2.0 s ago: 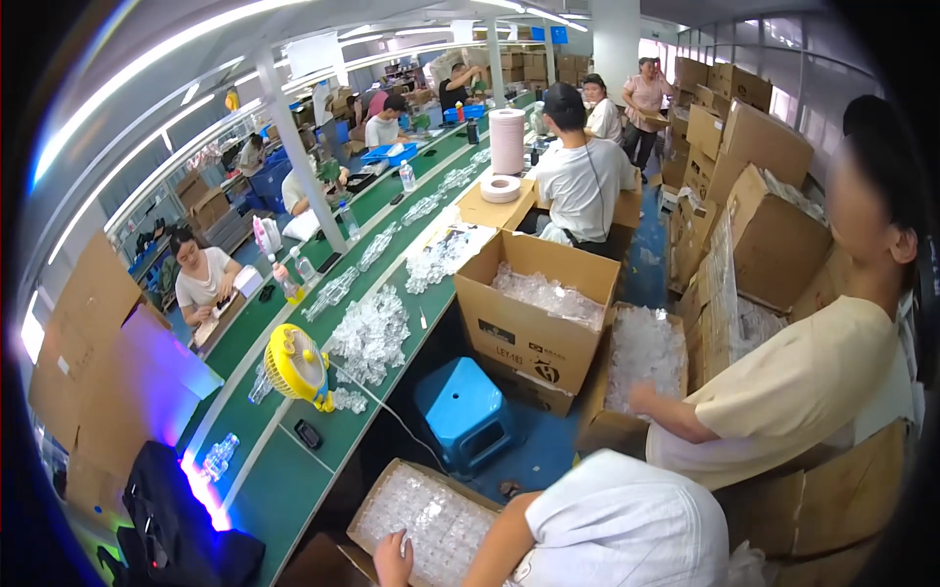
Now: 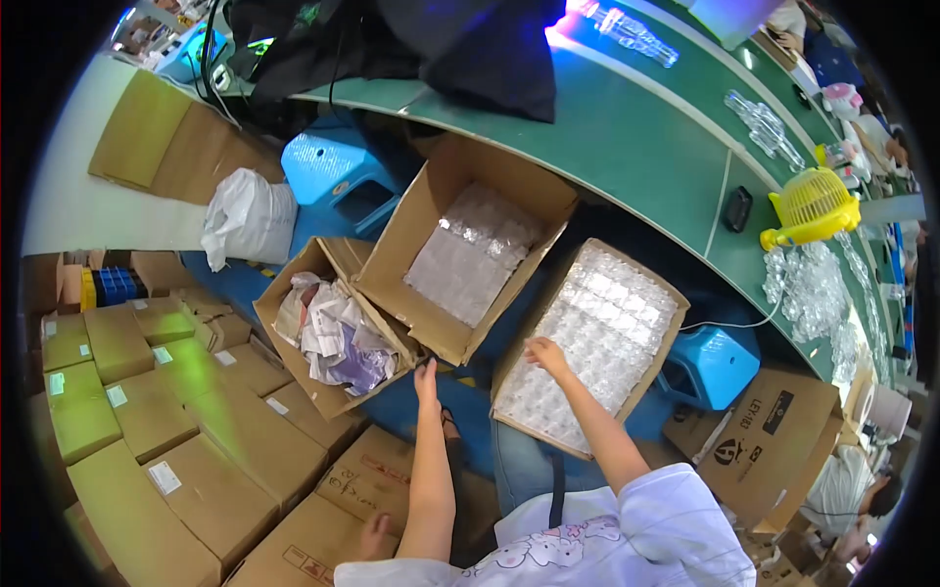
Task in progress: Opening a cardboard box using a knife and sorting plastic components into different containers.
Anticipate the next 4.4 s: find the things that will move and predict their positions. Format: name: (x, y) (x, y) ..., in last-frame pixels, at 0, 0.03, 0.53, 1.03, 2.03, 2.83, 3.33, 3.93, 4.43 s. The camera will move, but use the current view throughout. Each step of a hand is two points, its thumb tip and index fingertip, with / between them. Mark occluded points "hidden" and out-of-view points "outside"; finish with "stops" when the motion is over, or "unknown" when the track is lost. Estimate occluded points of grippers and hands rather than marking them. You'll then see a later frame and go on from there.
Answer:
large open cardboard box: (466, 247) (466, 247) (466, 247) (466, 247) (466, 273) (453, 299) (403, 331) (387, 460) (399, 561)
left hand: (432, 360)/(431, 364) (431, 352)/(427, 354) (428, 359)/(430, 364) (435, 331)/(426, 337) (439, 381)/(433, 381) (432, 415)/(430, 412) (385, 467)/(383, 461) outside outside
right hand: (528, 339)/(526, 345) (524, 337)/(522, 343) (528, 382)/(525, 385) (535, 388)/(529, 387) (534, 315)/(539, 311) (531, 340)/(534, 335) (491, 403)/(497, 395) (522, 567)/(524, 557) outside

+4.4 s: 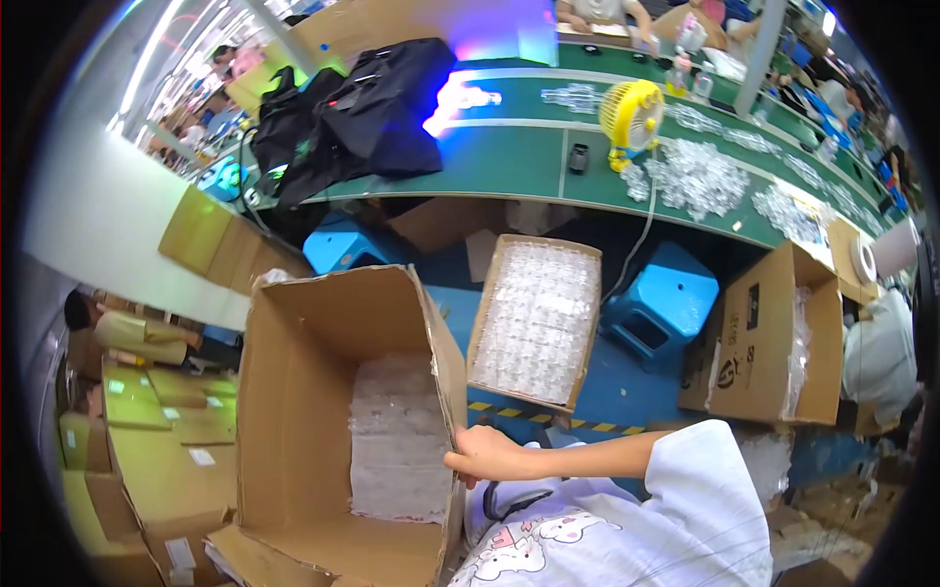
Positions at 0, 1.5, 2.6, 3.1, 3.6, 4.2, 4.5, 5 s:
large open cardboard box: (352, 433) (518, 299) (565, 356) (555, 366) (561, 356) (551, 339) (506, 337) (514, 330)
handful of clear plastic parts: hidden hidden hidden hidden (535, 327) (855, 321) (806, 327) (808, 278)
left hand: (366, 584)/(365, 585) (292, 410)/(286, 394) (402, 360)/(403, 355) (393, 375)/(395, 370) (397, 363)/(399, 357) (373, 348)/(374, 340) (344, 362)/(340, 370) (374, 376)/(360, 373)
right hand: (452, 456)/(470, 464) (717, 333)/(719, 330) (572, 364)/(556, 324) (516, 380)/(506, 343) (534, 353)/(533, 319) (842, 354)/(869, 309) (795, 338)/(811, 313) (799, 282)/(814, 268)

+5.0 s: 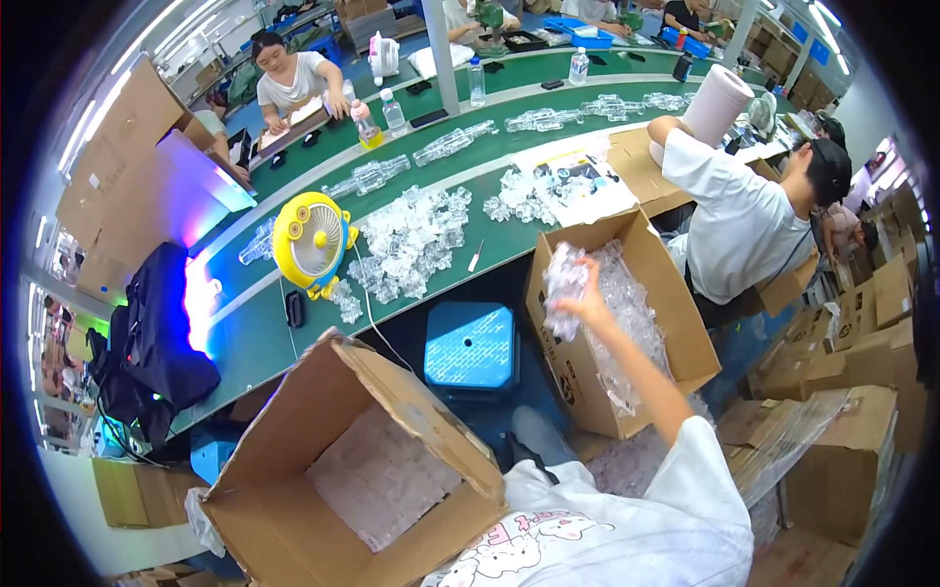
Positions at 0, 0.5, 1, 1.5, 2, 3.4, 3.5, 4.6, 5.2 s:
large open cardboard box: (352, 470) (342, 485) (348, 497) (354, 508) (354, 514) (396, 483) (396, 473) (362, 481) (357, 474)
handful of clear plastic parts: (566, 289) (509, 207) stops
handful of clear plastic parts: hidden hidden hidden hidden hidden hidden hidden (341, 443) (405, 290)
left hand: (262, 581)/(256, 581) (329, 580)/outside (342, 581)/(332, 585) (345, 582)/(336, 586) (342, 583)/(334, 584) (400, 417)/(369, 410) (398, 415)/(371, 411) (349, 456)/(328, 453) (432, 330)/(396, 289)
right hand: (555, 303)/(577, 262) (516, 246)/(501, 216) (509, 237)/(489, 215) (507, 232)/(487, 215) (503, 239)/(487, 211) (388, 395)/(395, 359) (388, 392)/(394, 357) (386, 390)/(374, 365) (420, 264)/(376, 250)

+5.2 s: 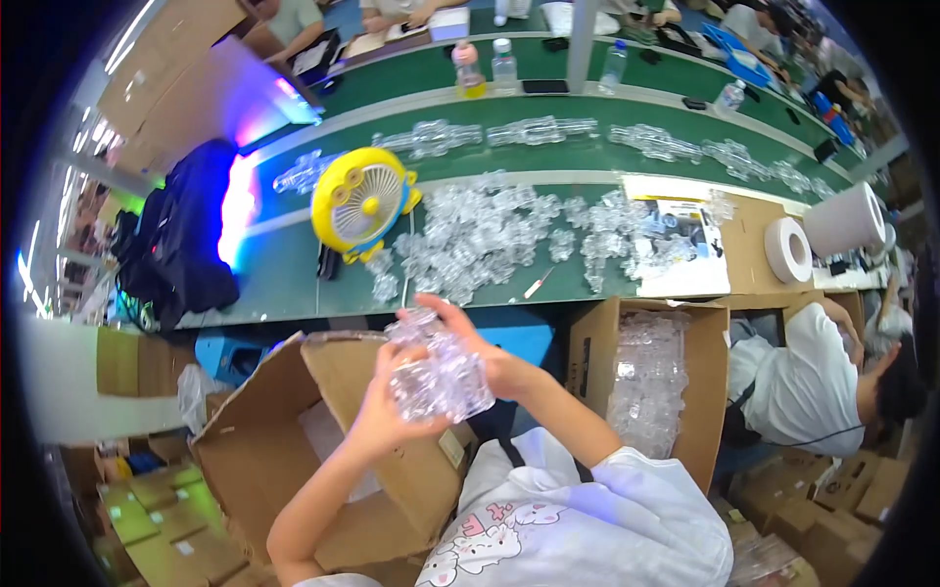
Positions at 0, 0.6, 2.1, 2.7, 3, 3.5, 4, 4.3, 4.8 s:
large open cardboard box: (331, 448) (331, 448) (331, 448) (331, 448) (331, 448) (331, 448) (331, 448) (331, 448) (369, 456)
handful of clear plastic parts: (438, 371) (623, 301) (626, 213) (627, 221) stops
left hand: (451, 425)/(429, 352) (624, 312)/(619, 268) unknown
right hand: (459, 375)/(419, 299) (672, 287)/(634, 264) (608, 193)/(616, 164) (559, 243)/(573, 204) (551, 254)/(561, 227) (532, 311)/(535, 299) (546, 305)/(540, 289) (506, 320)/(506, 293) (375, 450)/(361, 395)

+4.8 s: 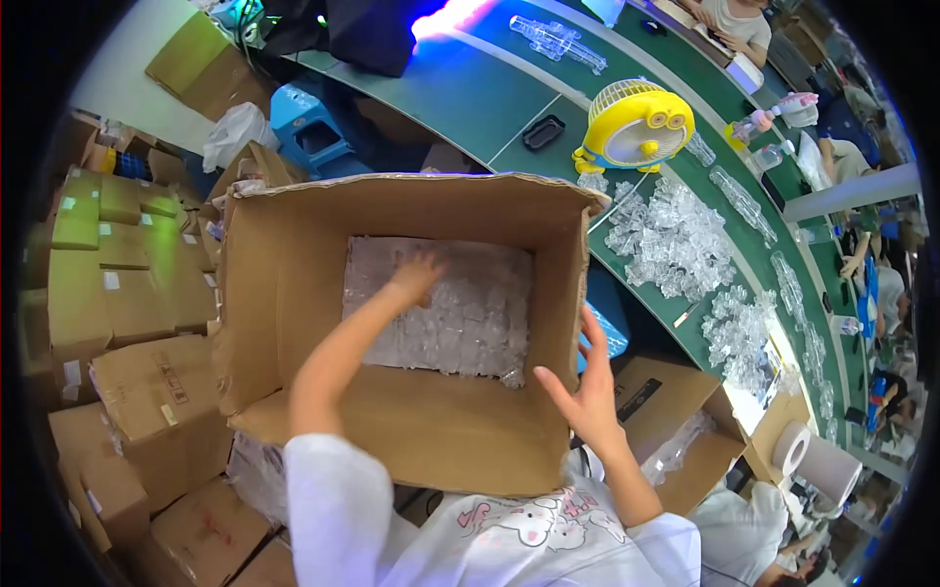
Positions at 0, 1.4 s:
left hand: (429, 302)/(444, 263) (502, 279)/(511, 276)

